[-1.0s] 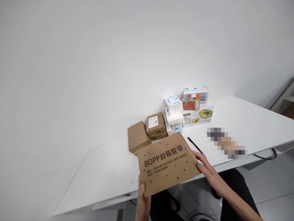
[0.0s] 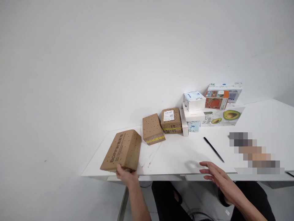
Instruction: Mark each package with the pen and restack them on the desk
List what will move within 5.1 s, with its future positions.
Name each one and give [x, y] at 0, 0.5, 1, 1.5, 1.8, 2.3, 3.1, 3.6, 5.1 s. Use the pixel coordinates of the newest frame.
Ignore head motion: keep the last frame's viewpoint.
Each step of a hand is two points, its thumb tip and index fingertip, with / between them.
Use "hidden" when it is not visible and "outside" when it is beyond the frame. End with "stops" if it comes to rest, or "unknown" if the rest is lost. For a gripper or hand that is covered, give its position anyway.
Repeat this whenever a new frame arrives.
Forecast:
large cardboard box with BOPP print: [122, 151] [132, 140] stops
white and blue tissue pack: [194, 101] [194, 101] [192, 100] [196, 112] [192, 154] [191, 155] [183, 150] [191, 157] [195, 158]
left hand: [120, 163]/[118, 163] [139, 152]/[140, 153] [169, 159]/[168, 158] [168, 160]/[168, 158] [170, 159]/[169, 155] [179, 149]/[179, 145] [189, 161]/[170, 147] [193, 170]/[183, 155] [197, 170]/[180, 150]
right hand: [209, 164]/[200, 165] [210, 158]/[203, 161] [184, 105]/[193, 96] [201, 119]/[207, 108] [197, 168]/[196, 157] [196, 169]/[202, 152] [192, 158]/[192, 146] [193, 168]/[196, 155] [215, 149]/[218, 151]

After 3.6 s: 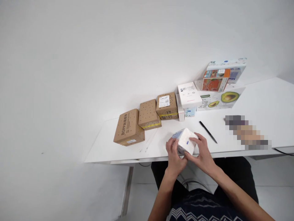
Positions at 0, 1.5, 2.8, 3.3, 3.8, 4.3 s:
black pen: [208, 132] [209, 130] [203, 130] [200, 130] [197, 130] [212, 122]
left hand: [187, 153]/[177, 140] [190, 153]/[174, 136] [191, 148]/[192, 141] stops
right hand: [186, 151]/[190, 140] [209, 133]/[212, 134] [191, 130]/[190, 135] [189, 131]/[189, 135] [187, 131]/[188, 135] [208, 127]/[208, 130]

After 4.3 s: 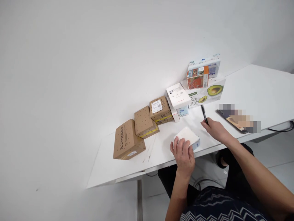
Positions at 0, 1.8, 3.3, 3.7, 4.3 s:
white and blue tissue pack: [188, 139] hidden [188, 141] [188, 141] [118, 138]
black pen: [205, 117] [204, 125] stops
smartphone with patterned case: [237, 120] [193, 158] [239, 124] [229, 122] [230, 124]
right hand: [202, 122]/[203, 125] [195, 141]/[187, 153] [237, 118]/[233, 115] [223, 125]/[228, 117] [228, 124]/[229, 120]

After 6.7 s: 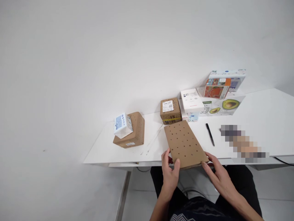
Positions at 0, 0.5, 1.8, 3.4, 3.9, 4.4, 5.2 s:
dotted cardboard box with yellow tape: [185, 144] [186, 144] [181, 148] [192, 149] [191, 149] [189, 144] [186, 144]
black pen: [210, 134] [210, 134] [210, 134] [210, 134] [210, 134] [210, 133] [198, 127]
left hand: [176, 159]/[170, 149] [176, 159]/[169, 149] [186, 173]/[181, 156] [169, 156]/[172, 152] [171, 157]/[173, 152] [190, 165]/[193, 162] [192, 148]/[192, 146]
right hand: [204, 163]/[202, 153] [204, 162]/[202, 152] [203, 159]/[196, 154] [209, 153]/[203, 146] [206, 150]/[198, 147] [210, 137]/[213, 140] [188, 128]/[189, 131]

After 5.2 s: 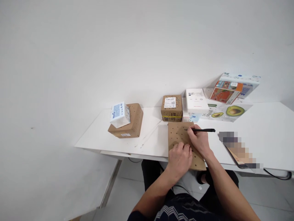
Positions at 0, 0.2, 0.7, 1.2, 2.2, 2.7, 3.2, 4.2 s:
dotted cardboard box with yellow tape: [186, 145] [186, 145] [185, 145] [185, 145] [186, 144] [178, 139] [175, 137] [174, 135]
black pen: [201, 130] [200, 129] [199, 129] [223, 130] [200, 140] stops
smartphone with patterned case: [237, 150] [237, 150] [237, 150] [237, 150] [233, 147] [204, 154] [192, 148] [193, 146]
left hand: [190, 149]/[189, 148] [190, 149]/[190, 148] [190, 149]/[189, 147] [189, 149]/[190, 147] [189, 149]/[190, 147] [185, 155]/[185, 155] [180, 146]/[176, 150] [178, 145]/[180, 150]
right hand: [189, 128]/[189, 131] [189, 129]/[189, 131] [188, 129]/[188, 132] [210, 130]/[208, 134] [226, 146]/[235, 144] [209, 146]/[198, 150] [195, 141]/[184, 142] [195, 140]/[181, 138]

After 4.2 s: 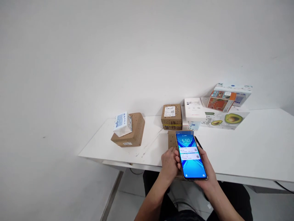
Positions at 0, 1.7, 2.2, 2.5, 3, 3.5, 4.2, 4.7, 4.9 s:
dotted cardboard box with yellow tape: [174, 144] [185, 156] [160, 156] [150, 137] [148, 132] [150, 124] stops
square cardboard box with white shipping label: [171, 117] [171, 117] [171, 117] [171, 117] [171, 117] [171, 117] [172, 116] [170, 139] [170, 148]
smartphone with patterned case: [191, 155] [239, 158] stops
left hand: [178, 154]/[179, 158] [173, 157]/[171, 150] [150, 171]/[146, 159] [142, 149]/[138, 145] [140, 144]/[125, 140] unknown

